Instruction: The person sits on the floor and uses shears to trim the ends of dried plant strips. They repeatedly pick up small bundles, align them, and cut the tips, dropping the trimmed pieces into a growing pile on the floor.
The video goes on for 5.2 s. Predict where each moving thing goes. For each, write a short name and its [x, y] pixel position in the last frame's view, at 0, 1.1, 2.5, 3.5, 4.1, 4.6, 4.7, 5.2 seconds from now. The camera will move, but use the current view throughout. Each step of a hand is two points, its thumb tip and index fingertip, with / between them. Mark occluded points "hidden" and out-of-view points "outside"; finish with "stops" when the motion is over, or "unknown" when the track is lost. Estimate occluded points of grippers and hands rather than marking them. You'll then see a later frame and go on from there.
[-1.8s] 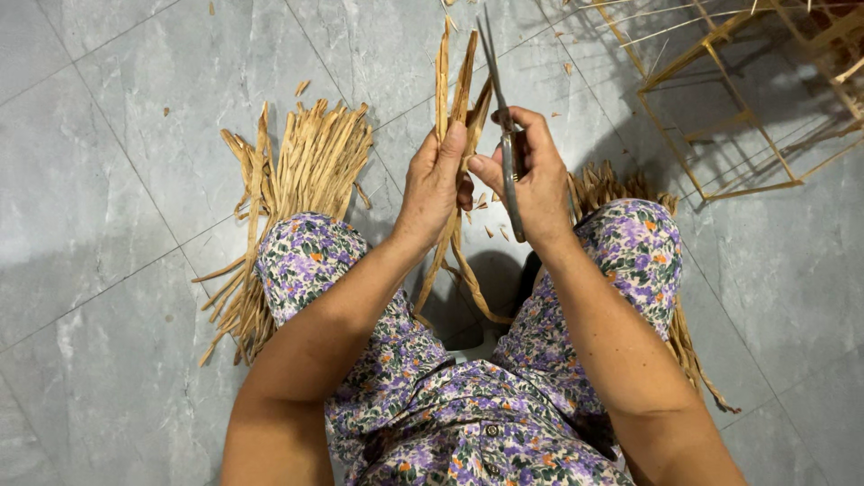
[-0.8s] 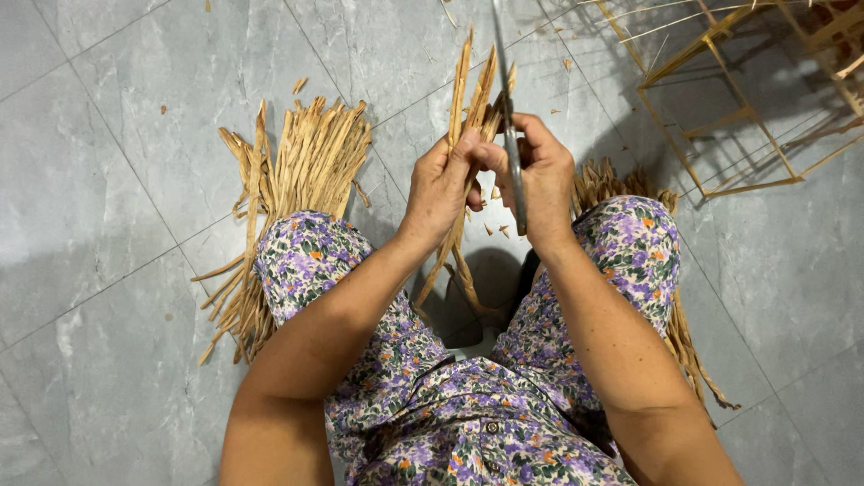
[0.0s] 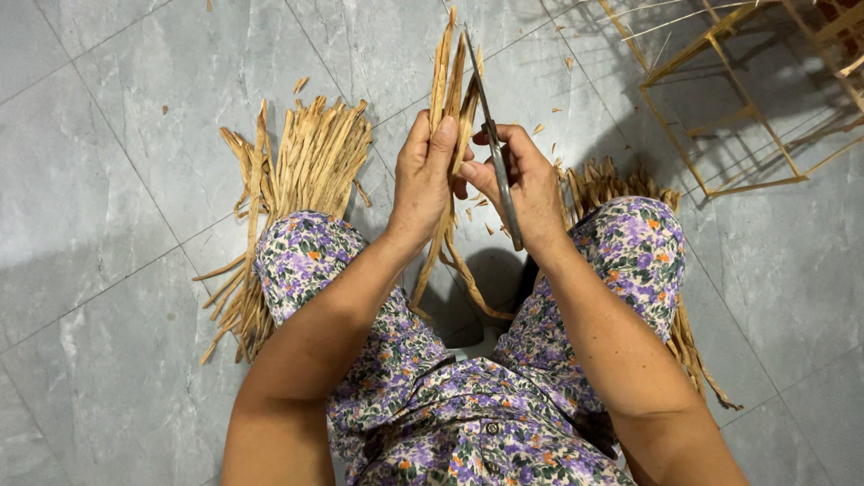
metal shears: [493, 140] [514, 130] [503, 138] [491, 146] [496, 143] [522, 129] [530, 128] [544, 133]
small bunch of dried strips: [445, 162] [446, 157] [444, 167] [434, 185] [441, 188] [404, 158] [350, 138] [214, 202]
left hand: [446, 121]/[459, 137] [453, 129]/[466, 127] [448, 128]/[467, 141] [423, 129]/[436, 180] [438, 141]/[443, 186] [400, 112]/[424, 129] [355, 88]/[357, 93] [245, 124]/[216, 127]
right hand: [462, 166]/[480, 140] [474, 157]/[501, 128] [468, 161]/[489, 141] [455, 178]/[480, 137] [463, 168]/[484, 144] [495, 136]/[497, 132] [504, 134]/[503, 128] [524, 145]/[521, 145]

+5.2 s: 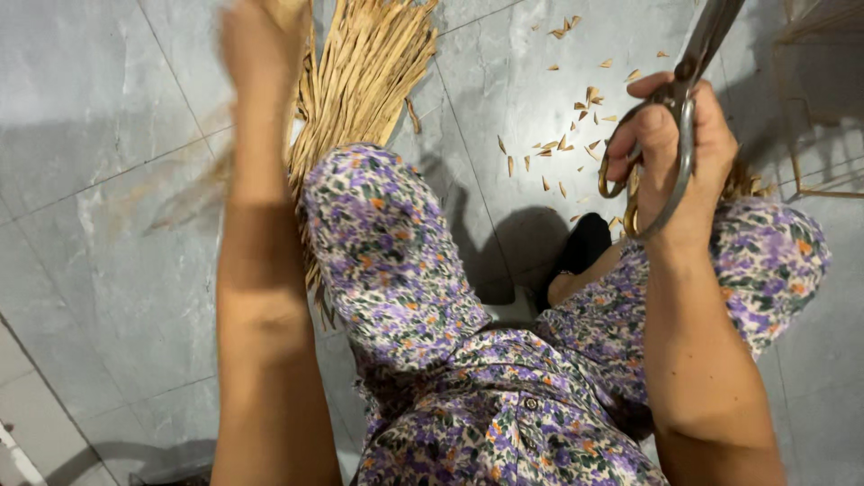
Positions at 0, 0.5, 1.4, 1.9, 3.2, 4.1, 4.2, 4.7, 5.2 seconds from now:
metal shears: [678, 97] [664, 99] [676, 56] [676, 56] [666, 82] [683, 57] [686, 55] [608, 86] [599, 87]
small bunch of dried strips: [250, 94] [333, 124] [417, 71] [519, 132] [536, 130] [559, 126] [557, 129] [527, 112] [528, 117]
left hand: [293, 3]/[259, 2] [369, 107]/[354, 91] [443, 92]/[443, 58] [556, 118]/[551, 103] [570, 111]/[564, 91] [585, 120]/[571, 85] [589, 117]/[578, 83] [557, 83]/[548, 74] [554, 92]/[547, 82]
right hand: [652, 108]/[636, 103] [630, 113]/[629, 105] [611, 81]/[650, 28] [600, 82]/[637, 41] [589, 110]/[644, 59] [614, 75]/[664, 41] [617, 82]/[667, 44] [561, 115]/[596, 65] [554, 115]/[586, 71]

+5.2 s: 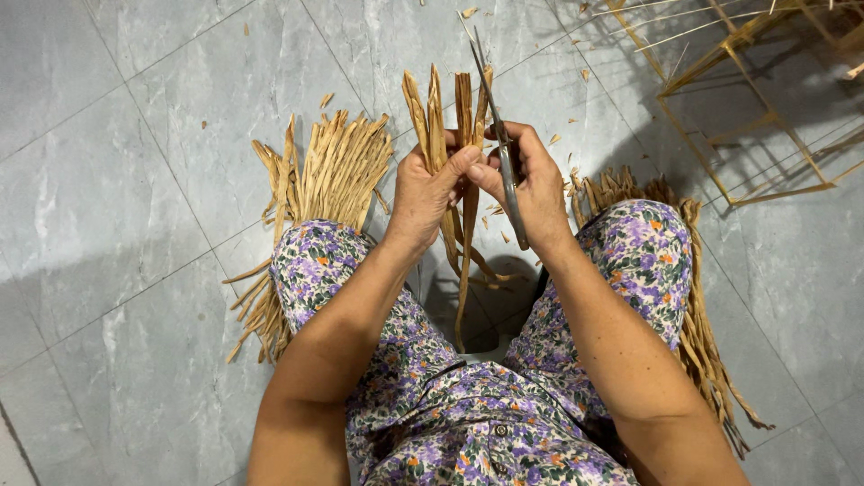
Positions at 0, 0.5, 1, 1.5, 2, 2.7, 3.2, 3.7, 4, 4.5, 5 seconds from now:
metal shears: [502, 140] [521, 132] [494, 155] [497, 149] [517, 136] [443, 142] [759, 180] [769, 254] [662, 254] [669, 282] [524, 230]
small bunch of dried strips: [455, 175] [452, 173] [447, 177] [452, 181] [451, 177] [432, 157] [728, 155] [755, 279] [682, 296] hidden hidden
left hand: [469, 152]/[464, 146] [466, 146]/[464, 145] [465, 148]/[461, 149] [474, 158]/[464, 154] [471, 150]/[477, 148] [436, 146]/[439, 115] [430, 131]/[436, 104] [423, 140]/[424, 125] [424, 142]/[422, 127] [416, 147]/[415, 132] [420, 161]/[415, 147]
right hand: [471, 168]/[491, 132] [485, 152]/[502, 140] [464, 182]/[490, 151] [463, 172]/[490, 147] [479, 156]/[497, 146] [440, 181]/[459, 141] [720, 158]/[799, 144] [757, 263]/[767, 259] [653, 266]/[680, 250] [659, 280]/[674, 266] [518, 244]/[510, 239]

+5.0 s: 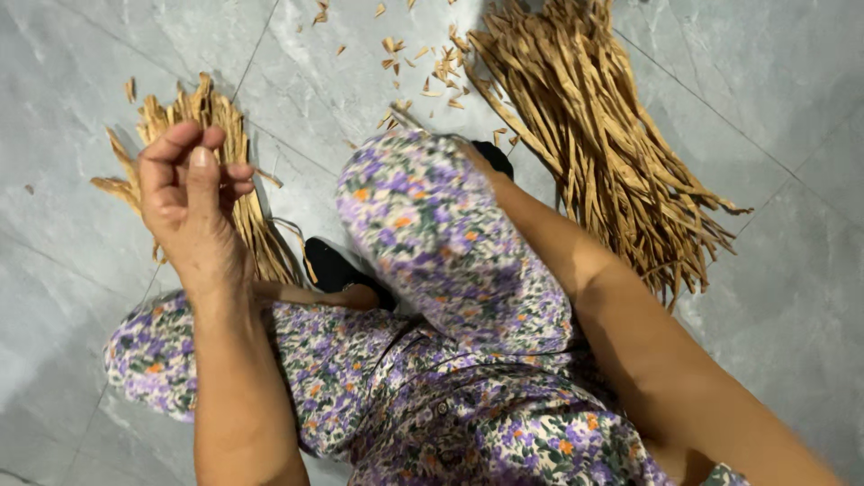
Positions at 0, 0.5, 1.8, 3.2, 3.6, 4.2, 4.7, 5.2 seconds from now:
large bundle of dried strips: [601, 142] [601, 142] [537, 128] [603, 138] [559, 94] [556, 86] [556, 86] [549, 87]
left hand: [199, 151]/[189, 132] [359, 145]/[356, 130] [542, 90]/[519, 93] [544, 77]/[556, 88] [479, 51]/[495, 55] [532, 116]/[514, 123] [572, 25]/outside [610, 15]/outside
right hand: [420, 151]/[413, 147] [615, 85]/[654, 58] [534, 71]/[538, 92] [564, 79]/[578, 102] [474, 59]/[488, 34] [542, 145]/[517, 163] [558, 79]/[526, 106] [547, 85]/[521, 99]

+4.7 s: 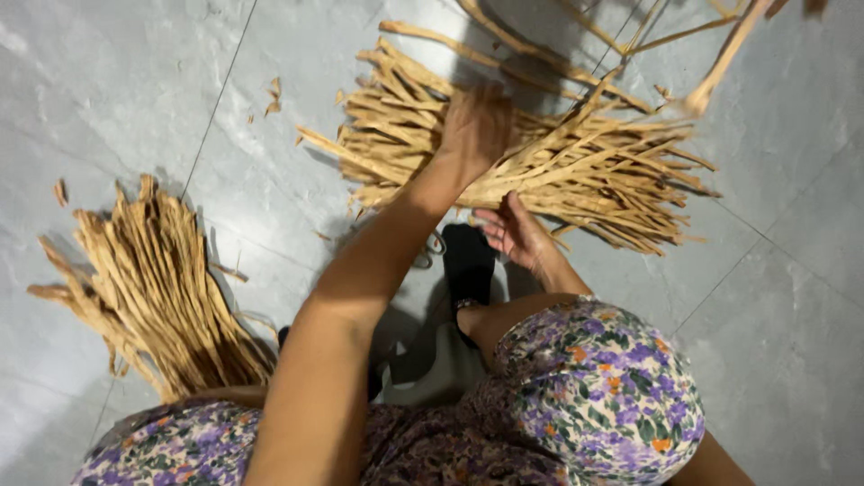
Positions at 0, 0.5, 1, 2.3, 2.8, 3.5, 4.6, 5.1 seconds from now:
large bundle of dried strips: [520, 155] [504, 162] [519, 185] [663, 236] [613, 234] [507, 243] stops
left hand: [521, 130]/[509, 98] [559, 120]/[538, 65] [539, 203]/[517, 164] [570, 272]/[597, 183] [621, 231]/[640, 211] [583, 262]/[596, 240] [491, 221]/[491, 203] [429, 232]/[430, 211]
right hand: [511, 178]/[480, 195] [499, 187]/[475, 194] [535, 182]/[497, 173] [555, 222]/[570, 187] [529, 288]/[530, 274] [543, 279]/[542, 278] [604, 159]/[609, 137] [584, 232]/[580, 212]

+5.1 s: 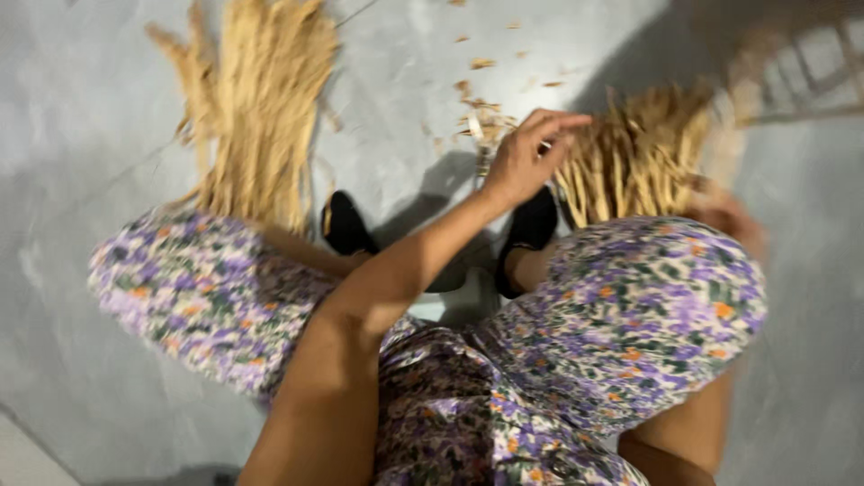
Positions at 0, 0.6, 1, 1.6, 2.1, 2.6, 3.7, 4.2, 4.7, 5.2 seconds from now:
metal shears: [481, 146] [481, 146] [499, 156] [499, 142] [518, 72] outside outside [459, 33] [458, 28] [468, 24]
small bunch of dried strips: hidden hidden [229, 114] [202, 88] outside [426, 117] [389, 100] [404, 115] [408, 114] [413, 125]
left hand: [573, 135]/[588, 114] [343, 84]/[332, 66] [247, 81]/[213, 68] [217, 67]/[188, 42] outside [457, 115]/[479, 123] outside outside outside outside/[441, 2]
right hand: [688, 208]/[688, 194] [508, 189]/[509, 160] [490, 189]/[509, 155] [516, 172]/[525, 141] [610, 96]/[619, 53] outside [476, 14]/outside [414, 84]/[448, 5] [411, 82]/[445, 15] [422, 81]/[444, 31]

